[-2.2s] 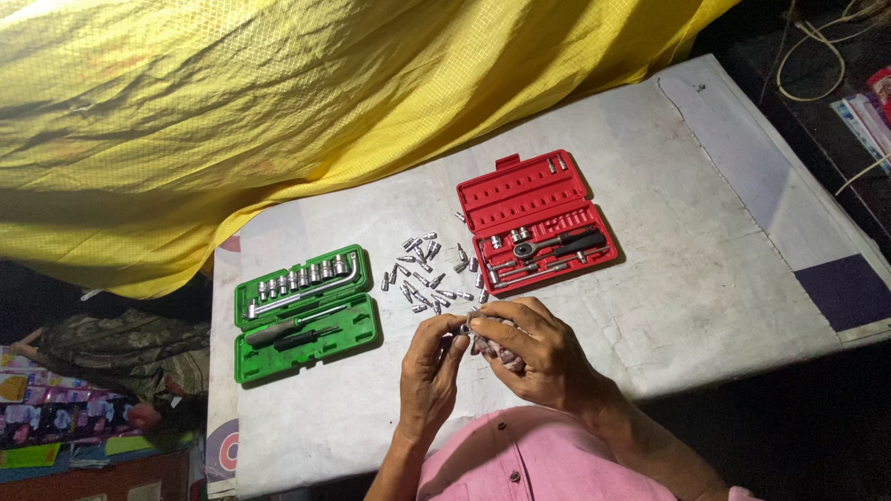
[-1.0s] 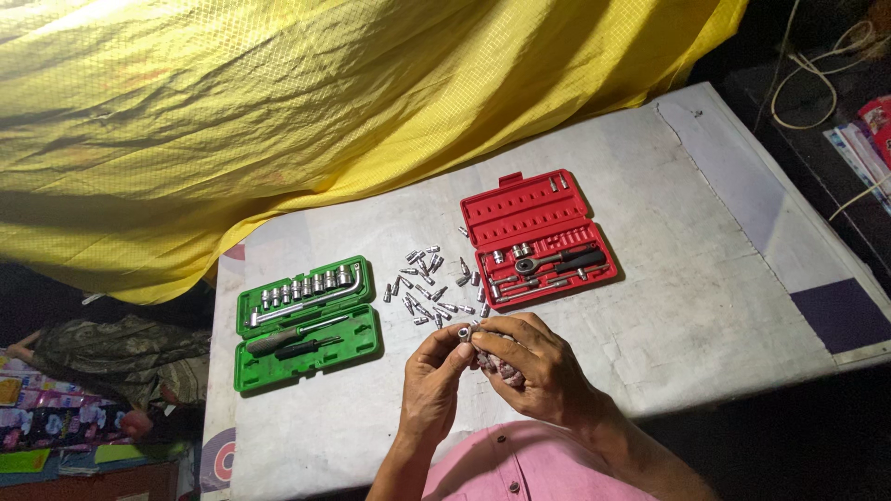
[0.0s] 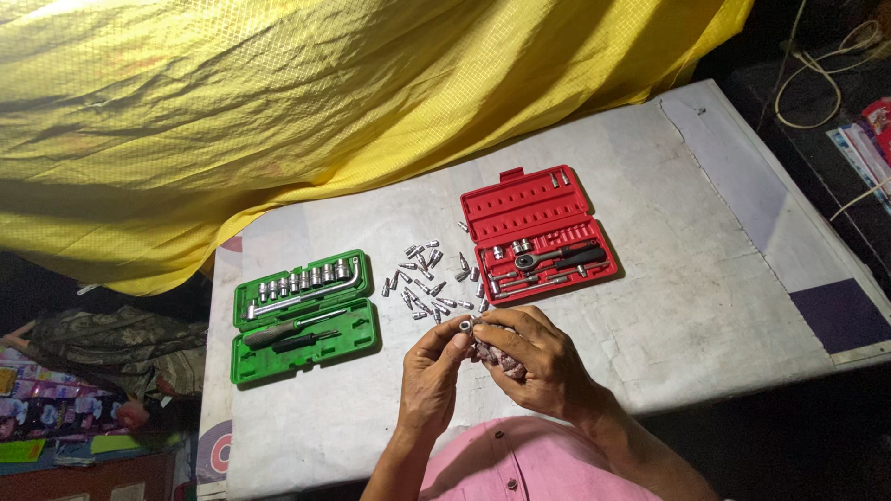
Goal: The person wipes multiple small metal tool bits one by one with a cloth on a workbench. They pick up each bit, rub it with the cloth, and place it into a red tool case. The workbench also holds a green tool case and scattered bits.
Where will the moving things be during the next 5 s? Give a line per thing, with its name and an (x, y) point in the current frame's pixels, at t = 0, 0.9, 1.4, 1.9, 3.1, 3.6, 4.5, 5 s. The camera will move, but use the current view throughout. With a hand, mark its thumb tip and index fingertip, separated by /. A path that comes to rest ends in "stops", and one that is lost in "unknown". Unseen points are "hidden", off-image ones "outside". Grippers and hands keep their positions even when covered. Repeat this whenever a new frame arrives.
small silver socket: (466, 326) (466, 329) (469, 327) (473, 325) (485, 337) (480, 325) (473, 324) (472, 318)
red and white checkered cloth: (498, 358) (500, 358) (500, 356) (505, 356) (517, 358) (508, 354) (501, 354) (493, 353)
left hand: (462, 339)/(468, 321) (468, 345)/(470, 326) (469, 343)/(471, 320) (474, 343)/(474, 321) (484, 352)/(484, 332) (471, 334)/(477, 314) (466, 332)/(471, 314) (466, 326)/(471, 307)

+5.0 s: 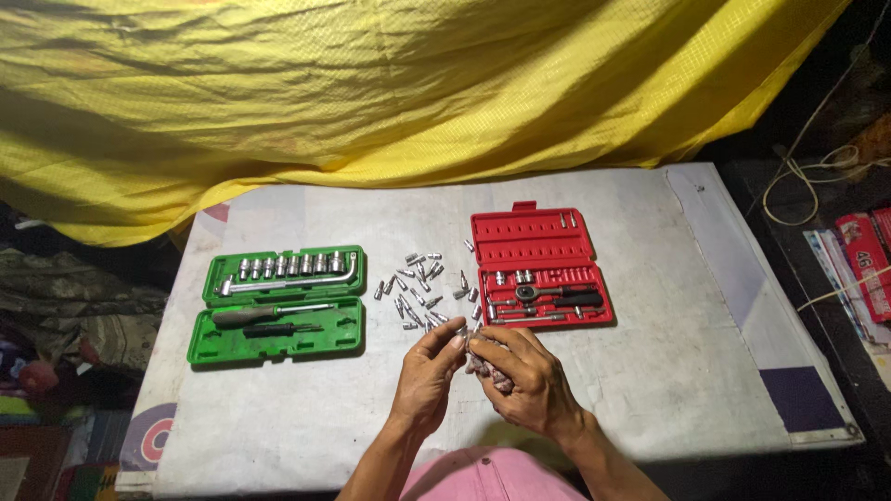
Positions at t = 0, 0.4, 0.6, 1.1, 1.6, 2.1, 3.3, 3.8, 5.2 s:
small silver socket: (465, 334) (464, 332) (466, 337) (472, 341) (475, 337) (477, 338) (478, 352) (474, 344) (473, 341)
red and white checkered cloth: (490, 370) (491, 363) (500, 365) (503, 366) (501, 372) (504, 370) (504, 383) (507, 379) (500, 376)
left hand: (459, 340)/(464, 323) (458, 341)/(462, 321) (459, 344)/(462, 325) (465, 348)/(468, 332) (469, 345)/(475, 332) (474, 350)/(481, 333) (484, 368)/(482, 342) (475, 359)/(478, 341) (462, 344)/(472, 329)
right hand: (485, 372)/(476, 339) (487, 367)/(479, 335) (491, 364)/(488, 330) (493, 368)/(491, 335) (490, 374)/(488, 340) (493, 372)/(492, 337) (498, 378)/(489, 350) stops

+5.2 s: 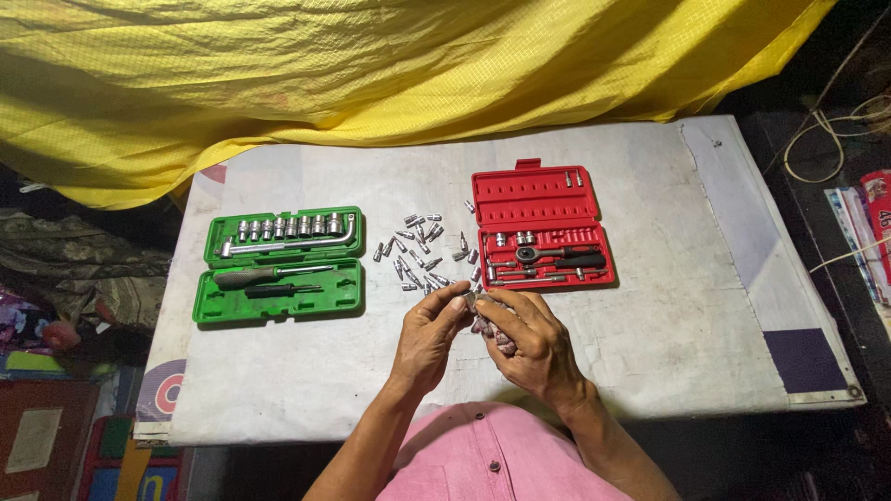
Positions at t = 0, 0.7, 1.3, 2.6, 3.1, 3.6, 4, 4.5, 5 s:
left hand: (458, 300)/(469, 286) (463, 306)/(466, 286) (461, 307)/(467, 292) (465, 307)/(477, 295) (470, 313)/(475, 300) (474, 318)/(475, 299) (478, 322)/(474, 301) (473, 318)/(478, 299) (472, 313)/(476, 298)

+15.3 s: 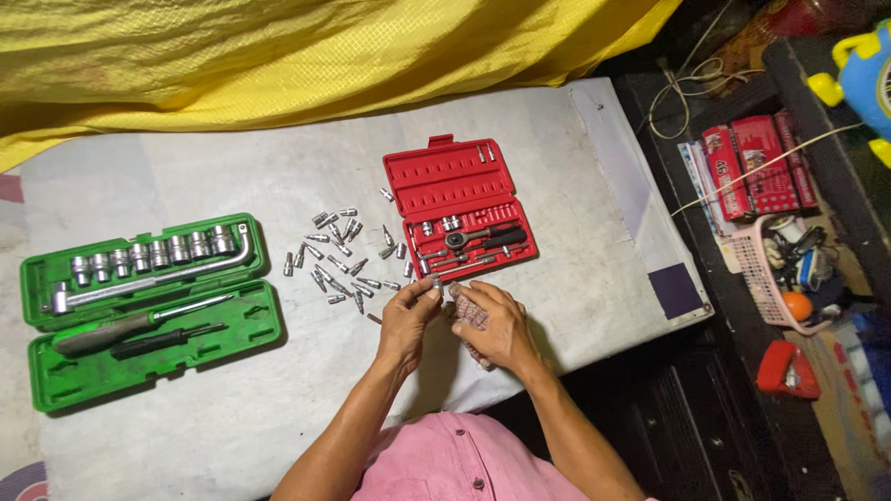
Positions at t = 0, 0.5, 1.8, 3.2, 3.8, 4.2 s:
small silver socket: (437, 284) (466, 270) (446, 239) stops
red and white checkered cloth: (471, 319) (498, 344) stops
left hand: (435, 293)/(435, 282) (460, 279)/(466, 265) (446, 249)/(425, 223) (455, 259)/(431, 230) (444, 256)/(422, 233) (445, 252)/(424, 230)
right hand: (459, 329)/(466, 290) (476, 278)/(471, 265) (460, 257)/(450, 238) (472, 260)/(455, 242) (456, 249)/(459, 246) (455, 249)/(454, 233)

